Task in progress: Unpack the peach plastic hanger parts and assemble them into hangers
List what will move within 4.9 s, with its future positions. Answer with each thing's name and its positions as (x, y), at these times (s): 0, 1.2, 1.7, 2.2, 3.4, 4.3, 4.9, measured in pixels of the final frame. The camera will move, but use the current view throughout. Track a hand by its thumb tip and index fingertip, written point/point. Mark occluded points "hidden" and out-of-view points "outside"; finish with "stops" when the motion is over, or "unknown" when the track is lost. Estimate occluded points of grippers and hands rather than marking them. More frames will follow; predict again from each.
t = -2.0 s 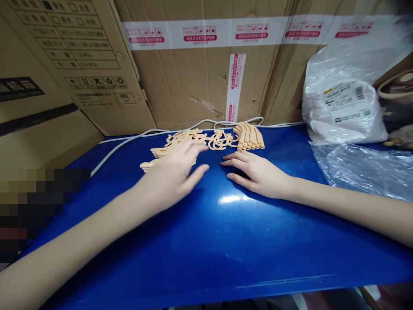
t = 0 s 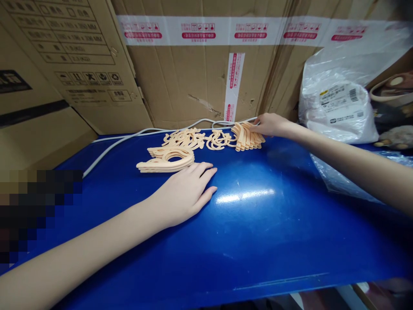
peach curved hanger arm: (252, 128) (226, 186) (225, 185) (233, 187) stops
peach curved hanger arm: (254, 126) (226, 180) (224, 179) (231, 180) stops
peach C-shaped hanger hook: hidden hidden hidden (220, 136) (230, 140) (239, 163) (239, 165)
left hand: (216, 187)/(217, 171) (216, 187)/(210, 186) (218, 187)/(214, 181) (216, 187)/(213, 183) (217, 189)/(212, 186) (216, 189)/(212, 186) (216, 191)/(210, 188)
right hand: (246, 129)/(255, 131) (234, 191)/(235, 184) (232, 183)/(236, 176) (223, 138)/(226, 141) (233, 152)/(236, 154) (243, 173)/(248, 175) (243, 175)/(248, 176)

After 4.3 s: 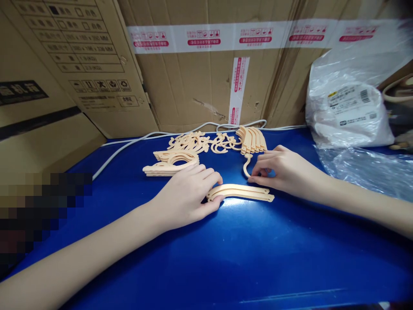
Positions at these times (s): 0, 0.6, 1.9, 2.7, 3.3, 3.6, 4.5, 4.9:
peach C-shaped hanger hook: (246, 168) (246, 170) (251, 170) (254, 169) (252, 171) (254, 173) (248, 174) (248, 174)
peach wavy notched hanger piece: hidden hidden (204, 140) (216, 130) (225, 172) (230, 169) (225, 169) (225, 172)
left hand: (223, 195)/(218, 191) (223, 197)/(216, 193) (211, 141)/(196, 139) (216, 134)/(209, 135) (234, 166)/(223, 166) (225, 163)/(219, 167) (217, 179)/(213, 182) (215, 179)/(213, 183)
right hand: (251, 178)/(255, 180) (250, 180)/(255, 181) (254, 171)/(257, 175) (254, 171)/(257, 175) (255, 170)/(255, 174) (254, 170)/(252, 170) (245, 176)/(239, 168) (246, 179)/(236, 174)

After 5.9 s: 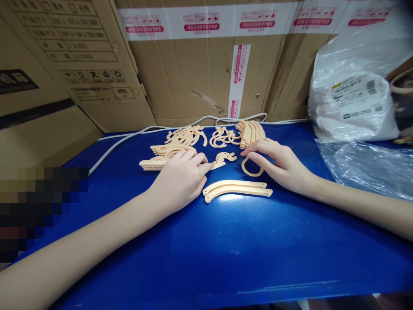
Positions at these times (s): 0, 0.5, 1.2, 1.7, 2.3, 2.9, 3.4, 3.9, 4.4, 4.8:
peach curved hanger arm: (237, 189) (237, 189) (240, 189) (244, 190) (246, 184) (217, 164) (214, 177) (215, 175) (217, 170) (220, 173)
peach C-shaped hanger hook: (246, 169) (246, 169) (246, 169) (246, 168) (257, 136) (253, 145) (247, 152) (237, 149) (234, 151) (236, 147)
left hand: (205, 171)/(212, 167) (225, 193)/(222, 184) (223, 192)/(220, 192) (226, 193)/(222, 192) (227, 165)/(224, 165) (223, 158)/(216, 177) (225, 187)/(213, 186) (220, 181)/(219, 179) stops
right hand: (250, 155)/(243, 160) (254, 151)/(246, 151) (250, 157)/(245, 159) (252, 156)/(245, 158) (248, 149)/(250, 160) (244, 159)/(243, 163) (242, 165)/(244, 164) (238, 155)/(237, 151) (235, 157)/(239, 151) (235, 159)/(241, 152)

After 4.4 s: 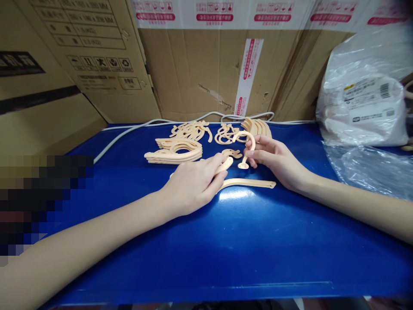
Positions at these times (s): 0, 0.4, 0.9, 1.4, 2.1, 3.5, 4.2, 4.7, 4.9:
peach curved hanger arm: (223, 166) (225, 170) (227, 170) (228, 171) (232, 170) stops
left hand: (225, 173)/(220, 176) (227, 175)/(223, 175) (229, 177)/(225, 174) (230, 177)/(229, 172) (229, 178)/(238, 165) (224, 178)/(236, 166) (225, 177)/(237, 167) (229, 179)/(235, 170) (228, 180)/(234, 171)
right hand: (245, 153)/(248, 147) (245, 155)/(250, 148) (246, 154)/(245, 139) (246, 154)/(244, 138) (245, 154)/(241, 141) (243, 157)/(243, 143) (246, 154)/(245, 140) (246, 155)/(241, 134) (245, 156)/(238, 134)

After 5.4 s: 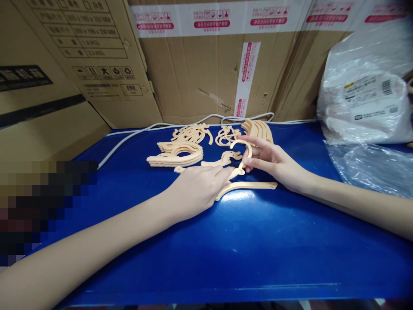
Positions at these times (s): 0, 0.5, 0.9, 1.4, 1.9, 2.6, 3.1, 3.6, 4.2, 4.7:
peach curved hanger arm: (232, 175) (216, 168) (204, 189) (200, 191) (200, 194) (193, 200) (192, 201) (192, 201) (198, 201) (201, 200)
peach curved hanger arm: (245, 185) (232, 187) (234, 181) (242, 168) (239, 176) (237, 181) (237, 181) (237, 182) (237, 184) (239, 186)
peach C-shaped hanger hook: (248, 151) (232, 140) (225, 143) (224, 144) (226, 149) (225, 155) (224, 155) (225, 155) (226, 156) (230, 157)
left hand: (228, 183)/(233, 174) (228, 169)/(227, 173) (228, 164)/(227, 168) (227, 165)/(226, 168) (229, 167)/(228, 172) (227, 174)/(228, 175) (227, 176)/(225, 175) (226, 176)/(224, 176) (228, 179)/(224, 178) (234, 181)/(228, 179)
right hand: (244, 161)/(235, 139) (235, 187)/(224, 163) (236, 181)/(230, 182) (239, 174)/(251, 181) (235, 183)/(239, 184) (235, 189)/(230, 180) (236, 190)/(229, 179) (236, 190)/(230, 183) (237, 192)/(243, 191) (237, 193)/(245, 193)

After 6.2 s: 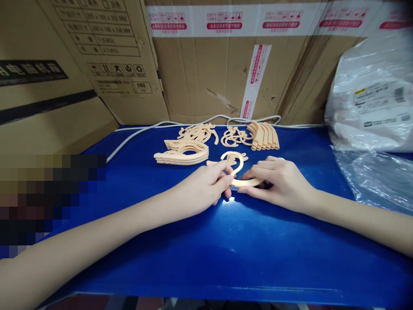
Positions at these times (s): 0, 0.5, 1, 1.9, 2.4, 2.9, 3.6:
peach curved hanger arm: (223, 178) (221, 184) (223, 183) (252, 187) (258, 185) (255, 184) (240, 180)
peach curved hanger arm: (248, 183) (253, 173) (245, 158) (254, 145) (253, 144) (251, 153) (243, 157)
peach C-shaped hanger hook: (238, 161) (238, 160) (234, 156) (250, 153) (255, 154) (253, 161) (251, 165)
left hand: (234, 176)/(233, 184) (245, 183)/(224, 192) (242, 187)/(228, 191) (239, 191)/(242, 187) (247, 197)/(247, 161) (227, 180)/(230, 171) (217, 172)/(224, 166)
right hand: (239, 189)/(247, 187) (238, 190)/(248, 171) (246, 175)/(243, 166) (256, 156)/(253, 154) (257, 154)/(258, 152) (253, 156)/(248, 154) (240, 185)/(242, 179)

